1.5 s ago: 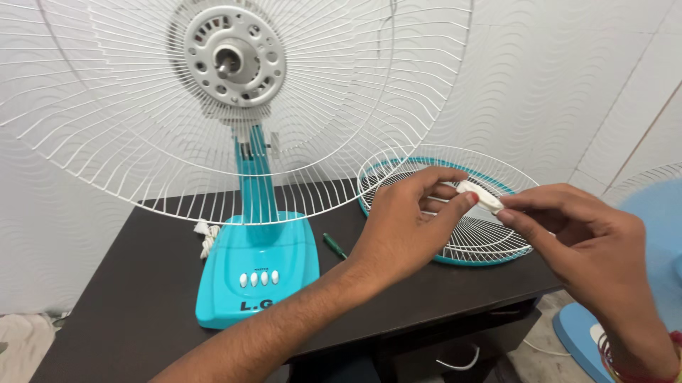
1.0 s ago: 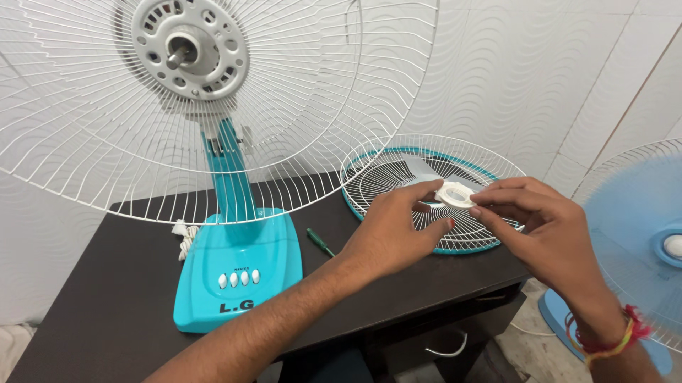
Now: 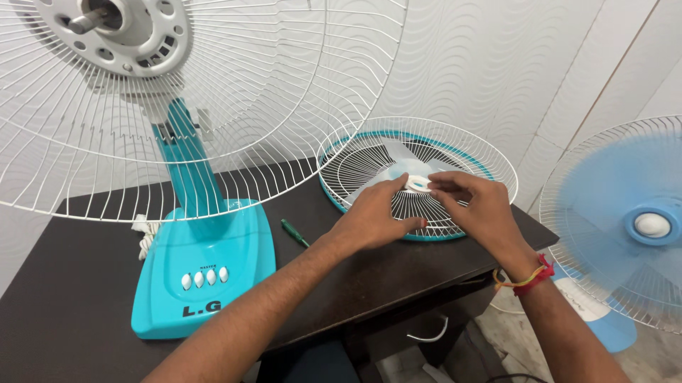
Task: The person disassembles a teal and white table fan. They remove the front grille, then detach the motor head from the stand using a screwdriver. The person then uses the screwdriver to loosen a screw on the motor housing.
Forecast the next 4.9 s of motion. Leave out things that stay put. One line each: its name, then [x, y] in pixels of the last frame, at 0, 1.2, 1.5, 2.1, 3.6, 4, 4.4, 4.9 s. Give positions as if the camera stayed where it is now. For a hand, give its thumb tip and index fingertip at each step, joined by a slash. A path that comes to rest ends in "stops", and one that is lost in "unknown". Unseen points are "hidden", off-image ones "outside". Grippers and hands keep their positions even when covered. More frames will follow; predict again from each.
white plastic ring nut: [419, 184] [405, 219] stops
white wire rear fan grille: [119, 19] [119, 19] [119, 19] [119, 19] [148, 19] [141, 19] [129, 20] [130, 14]
left hand: [425, 227]/[400, 174] [386, 264]/[387, 219] [358, 278]/[358, 235] [121, 257]/[137, 237] outside/[3, 199] [5, 228]/[8, 200] outside/[1, 207] outside
right hand: [435, 193]/[432, 176] [421, 200]/[412, 191] [398, 201]/[387, 190] [348, 179]/[360, 162] [305, 180]/[350, 146] [312, 179]/[356, 139] stops

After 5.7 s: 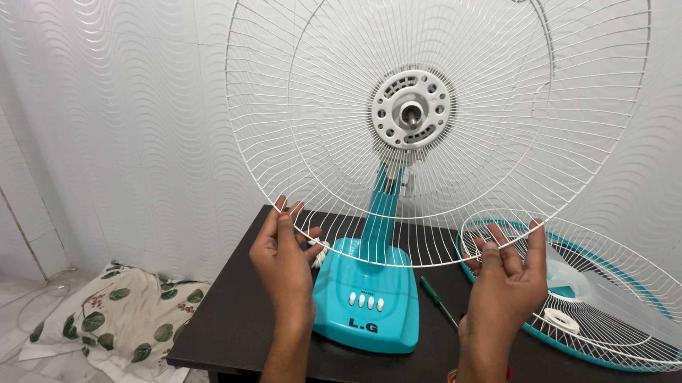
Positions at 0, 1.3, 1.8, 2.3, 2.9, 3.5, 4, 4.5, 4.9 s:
white wire rear fan grille: [411, 110] [408, 109] [414, 107] [415, 104] [426, 111] [445, 116] [475, 117] [500, 120] [518, 116]
left hand: [286, 214]/[283, 198] [276, 195]/[298, 186] [273, 195]/[298, 187] [269, 196]/[294, 186] [268, 198]/[292, 190] [269, 196]/[297, 193] [298, 193]/[312, 186] [349, 196]/[332, 173] [368, 208]/[326, 168]
right hand: [490, 248]/[537, 226] [492, 239]/[528, 223] [498, 239]/[532, 227] [508, 236]/[538, 223] [556, 234]/[554, 239] [601, 257]/[563, 259] [631, 277]/[574, 239] [640, 291]/[586, 254] [636, 295]/[586, 258]

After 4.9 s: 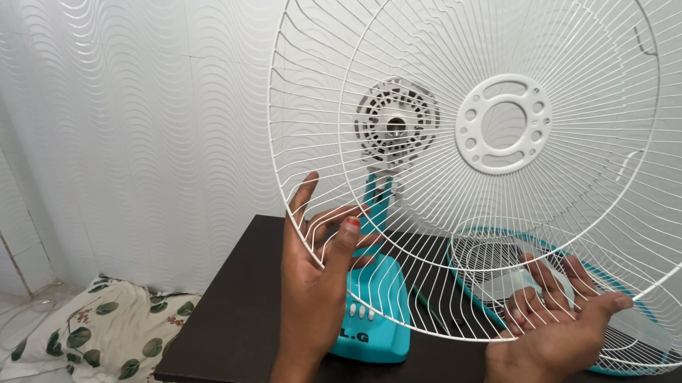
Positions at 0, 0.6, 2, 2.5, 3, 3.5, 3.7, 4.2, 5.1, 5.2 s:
white wire rear fan grille: [503, 124] [563, 121] [651, 153] [606, 192] [619, 239] [601, 271] [599, 274] [592, 281] [583, 286] [582, 284]
left hand: [350, 220]/[309, 177] [417, 253]/[375, 196] [539, 290]/[449, 216] [527, 276]/[456, 220] [532, 289]/[483, 243] [531, 301]/[505, 269] [531, 303]/[509, 273] [532, 306]/[506, 275] [523, 311]/[497, 278] [520, 310]/[494, 278]
right hand: [627, 306]/[577, 267] [643, 329]/[585, 283] outside/[642, 324] [598, 303]/[606, 300] [587, 307]/[593, 307] [579, 307]/[584, 327] [576, 309]/[588, 335] [569, 306]/[584, 337] [562, 302]/[559, 308] [570, 297]/[561, 297]

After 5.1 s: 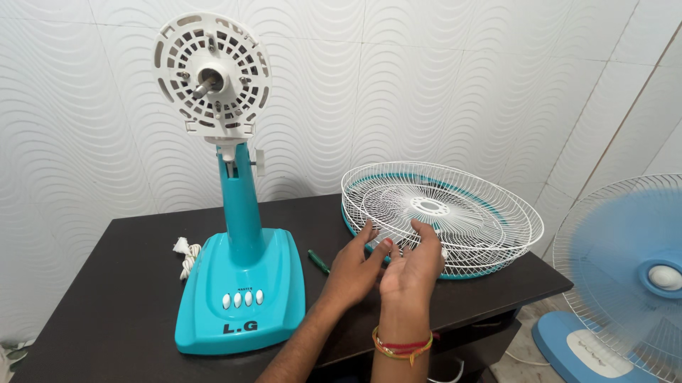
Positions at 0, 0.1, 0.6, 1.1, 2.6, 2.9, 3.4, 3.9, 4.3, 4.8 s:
teal and white table fan body: [241, 201] [241, 201] [241, 201] [241, 201] [244, 212] [234, 215] [219, 215] [215, 219] [215, 223] [215, 227]
white tilt-lock wing knob: [260, 162] [260, 162] [260, 162] [260, 162] [260, 162] [260, 162] [260, 162] [260, 162] [260, 162] [219, 194]
left hand: [388, 243]/[367, 220] [386, 243]/[366, 221] [387, 249]/[371, 230] [323, 215]/[323, 209] [260, 193]/[237, 160] [254, 197]/[236, 168] [242, 205]/[229, 174] [236, 216]/[237, 178] [235, 224]/[240, 179] [230, 224]/[237, 179]
right hand: [416, 226]/[418, 231] [418, 220]/[417, 221] [427, 216]/[434, 213] [410, 212]/[426, 196] [329, 214]/[323, 206] [318, 215]/[311, 208] [301, 219]/[293, 212] [282, 223]/[275, 216] [256, 227]/[252, 217] [199, 204]/[225, 190]

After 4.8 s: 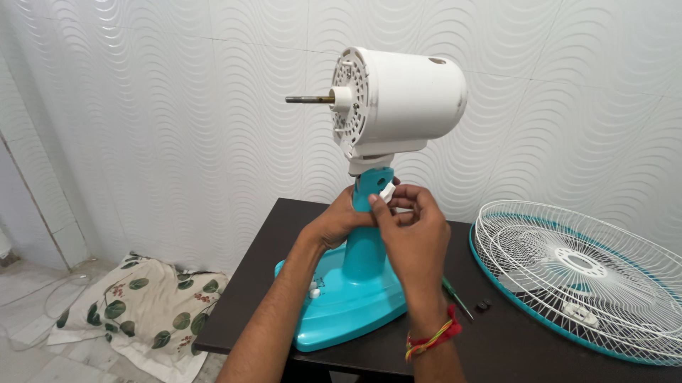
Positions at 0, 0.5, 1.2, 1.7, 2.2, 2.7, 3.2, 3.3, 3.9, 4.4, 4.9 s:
left hand: [383, 221]/[393, 184] [382, 221]/[394, 186] [382, 213]/[390, 202] [384, 219]/[394, 195] [385, 218]/[393, 208] [385, 216]/[390, 214] [384, 220]/[386, 215] [384, 221]/[387, 215] [383, 218]/[389, 209] [380, 216]/[390, 206] [379, 215]/[388, 201]
right hand: [372, 197]/[392, 190] [367, 198]/[387, 192] [373, 201]/[392, 191] [381, 191]/[395, 185] [380, 196]/[393, 195] [381, 197]/[390, 191] [383, 199]/[379, 187] [382, 199]/[377, 188] [363, 207]/[375, 189] [377, 184]/[380, 181] [374, 196]/[391, 177]

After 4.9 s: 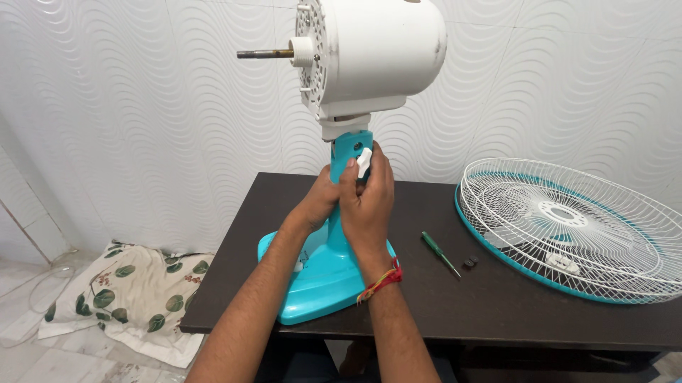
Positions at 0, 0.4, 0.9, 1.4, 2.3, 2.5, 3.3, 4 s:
left hand: [358, 181]/[367, 166] [361, 182]/[367, 177] [361, 183]/[367, 173] [360, 188]/[366, 181] [360, 189]/[368, 176] [362, 189]/[368, 174] [357, 148]/[366, 137] [354, 166]/[359, 150]
right hand: [348, 159]/[367, 139] [350, 169]/[368, 138] [366, 170]/[369, 139] [363, 168]/[370, 140] [366, 169]/[367, 146] [372, 172]/[369, 147] [374, 173]/[363, 149] [383, 152]/[346, 169]

